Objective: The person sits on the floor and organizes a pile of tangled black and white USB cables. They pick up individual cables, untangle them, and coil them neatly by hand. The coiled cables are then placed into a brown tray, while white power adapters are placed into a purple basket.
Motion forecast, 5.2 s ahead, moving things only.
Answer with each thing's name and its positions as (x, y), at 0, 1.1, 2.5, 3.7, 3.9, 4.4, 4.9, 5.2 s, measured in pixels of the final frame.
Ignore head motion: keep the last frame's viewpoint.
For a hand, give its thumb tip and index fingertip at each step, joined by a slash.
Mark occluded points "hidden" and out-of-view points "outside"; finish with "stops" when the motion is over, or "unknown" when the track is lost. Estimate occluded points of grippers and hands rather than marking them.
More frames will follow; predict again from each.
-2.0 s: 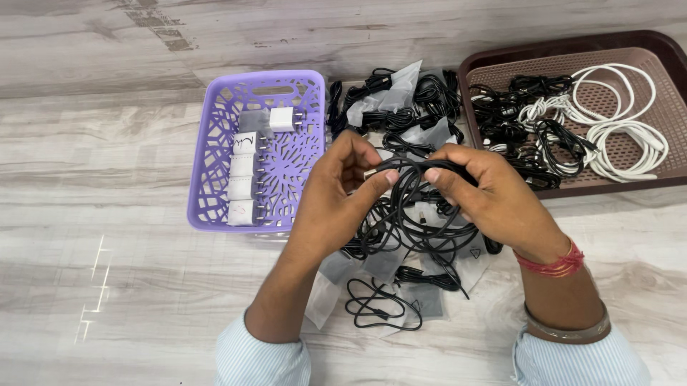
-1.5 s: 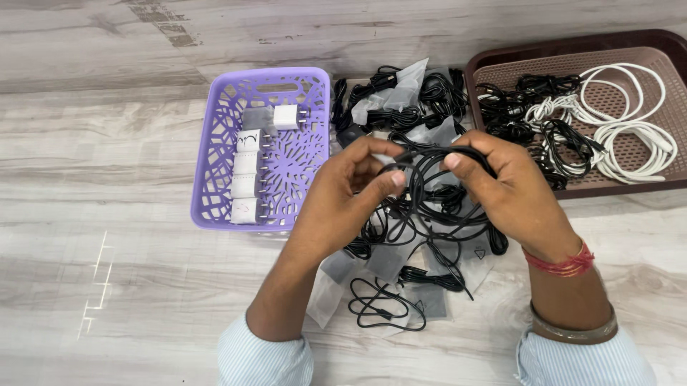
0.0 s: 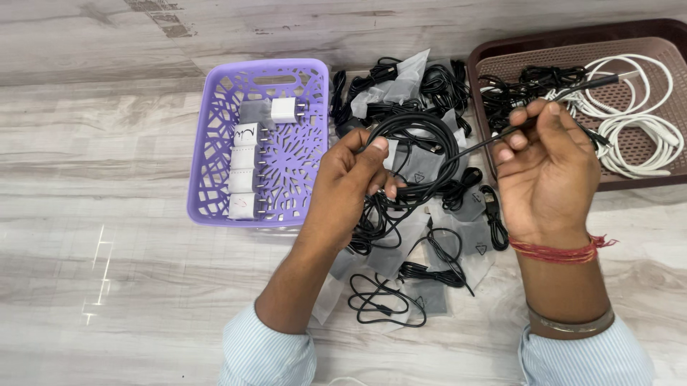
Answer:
thick black USB cable: (413, 153) (388, 153) (360, 148) (335, 144) (364, 150) (381, 152) (391, 165) (389, 165)
left hand: (380, 141)/(388, 154) (344, 129)/(361, 152) (307, 120)/(323, 149) (276, 121)/(300, 147) (308, 123)/(328, 151) (338, 130)/(356, 161) (335, 131)/(357, 165) (327, 129)/(349, 160)
right hand: (561, 105)/(541, 112) (545, 99)/(528, 121) (390, 190)/(415, 115) (474, 127)/(473, 137) (463, 147)/(447, 153) (433, 168)/(439, 156) (401, 180)/(420, 164) (419, 161)/(434, 150)

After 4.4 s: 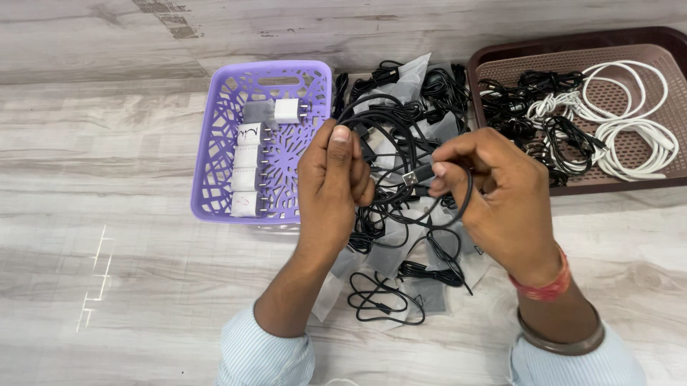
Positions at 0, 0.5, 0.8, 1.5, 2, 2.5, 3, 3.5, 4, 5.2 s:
thick black USB cable: (381, 150) (392, 164) (390, 164) (329, 135) (396, 184) (417, 213) (391, 171) (229, 124) (420, 248) (290, 123)
left hand: (338, 128)/(356, 160) (336, 130)/(358, 163) (327, 127)/(350, 158) (265, 124)/(297, 144) (377, 151)/(386, 175) (400, 173)/(392, 213) (315, 133)/(347, 162) (230, 141)/(242, 131) (386, 182)/(403, 235) (294, 125)/(328, 116)
right hand: (433, 167)/(439, 154) (402, 179)/(421, 163) (419, 160)/(435, 149) (511, 109)/(522, 97) (510, 128)/(526, 106) (436, 173)/(431, 144) (373, 223)/(370, 190) (488, 169)/(487, 153) (447, 156)/(450, 148) (431, 218)/(422, 209)

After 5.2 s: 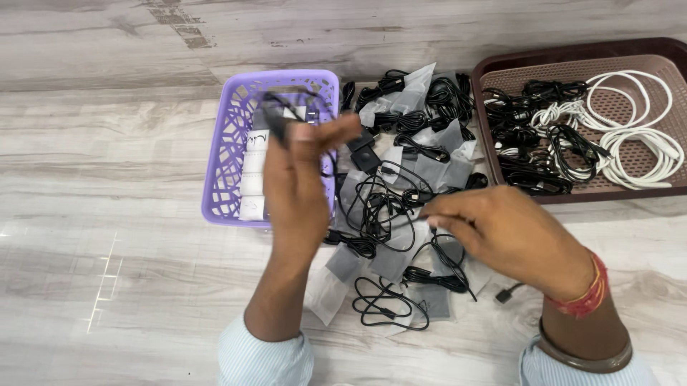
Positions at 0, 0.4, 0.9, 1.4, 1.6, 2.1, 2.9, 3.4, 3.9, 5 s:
thick black USB cable: (297, 127) (416, 225) (321, 141) (392, 150) (398, 163) (418, 165) (387, 182) (358, 127) (342, 102) (390, 107)
left hand: (302, 128)/(334, 120) (393, 165)/(395, 216) (293, 128)/(323, 151) (384, 152)/(390, 173) (379, 150)/(390, 183) (392, 173)/(400, 205) (328, 151)/(351, 183) (339, 112)/(342, 130) (322, 90)/(331, 110) (334, 91)/(363, 121)
right hand: (433, 222)/(424, 213) (459, 150)/(467, 157) (465, 195)/(457, 187) (459, 155)/(473, 151) (429, 180)/(445, 173) (489, 171)/(503, 172) (442, 229)/(404, 240) (440, 207)/(436, 204) (452, 174)/(438, 156) (417, 125)/(408, 134)

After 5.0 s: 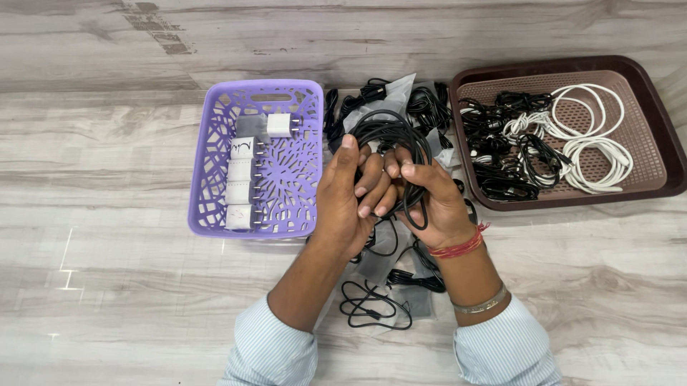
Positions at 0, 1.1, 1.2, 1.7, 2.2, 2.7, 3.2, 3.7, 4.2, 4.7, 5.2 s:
thick black USB cable: (389, 150) (344, 145) (364, 139) (373, 149) (424, 143) (395, 149) (526, 115) (587, 88) (597, 101) (587, 107) (570, 193)
left hand: (340, 137)/(365, 162) (302, 118)/(326, 142) (323, 125)/(343, 144) (338, 147)/(357, 165) (409, 186)/(395, 160) (374, 170)/(359, 159) (487, 135)/(472, 109) (552, 109)/(546, 76) (567, 137)/(560, 96) (552, 142)/(546, 101) (495, 142)/(471, 103)
right hand: (412, 165)/(403, 171) (397, 240)/(394, 242) (400, 218)/(397, 219) (380, 182)/(397, 159) (413, 167)/(429, 178) (400, 182)/(402, 169) (541, 127)/(556, 107) (593, 97)/(594, 81) (566, 120)/(588, 87) (554, 122)/(569, 95) (654, 122)/(677, 101)

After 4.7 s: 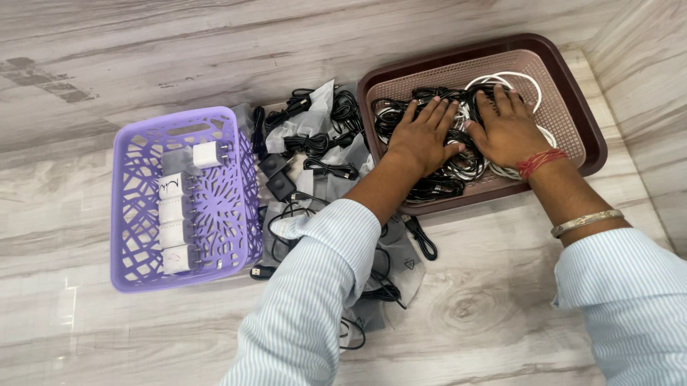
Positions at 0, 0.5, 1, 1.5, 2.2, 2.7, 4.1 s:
thick black USB cable: (492, 107) (484, 199) stops
brown plastic tray: (481, 123) (477, 129) (512, 176) (471, 192) (473, 175) (468, 172) (433, 189)
thin black cable: hidden hidden hidden hidden hidden (334, 107) (289, 216)
left hand: (464, 147)/(455, 104) (393, 162)/(362, 122) (416, 236)/(376, 185) (406, 270)/(399, 244) (372, 128)/(367, 118) (338, 135)/(342, 118) (295, 269)/(277, 200)
right hand: (467, 124)/(480, 93) (566, 113)/(585, 88) (581, 241)/(660, 224) (413, 310)/(426, 272) (397, 254)/(417, 249) (401, 261)/(418, 254) (309, 192)/(298, 194)

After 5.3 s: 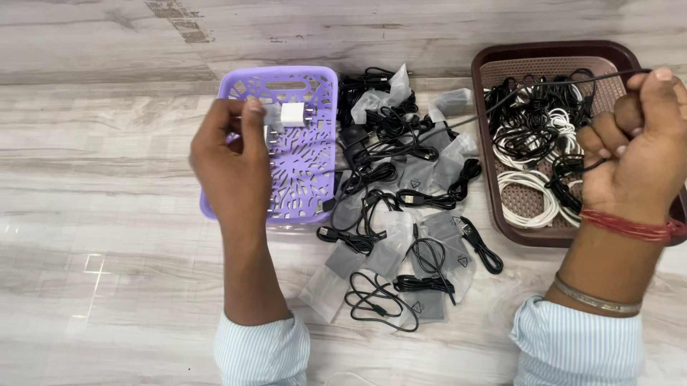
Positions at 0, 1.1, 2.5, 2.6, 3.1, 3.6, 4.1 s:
thin black cable: (472, 118) (437, 169) (507, 107) (518, 98) (442, 201) (463, 120) (489, 149)
left hand: (267, 98)/(272, 112) (425, 194)/(418, 187) (377, 134)/(368, 139) (342, 119)/(334, 128) (435, 214)/(440, 197) (404, 159)/(391, 149) (417, 182)/(418, 193)
right hand: (669, 58)/(638, 77) (414, 188)/(416, 209) (576, 79)/(565, 111) (597, 79)/(585, 116) (429, 147)/(420, 151) (506, 120)/(487, 154) (556, 75)/(542, 93)

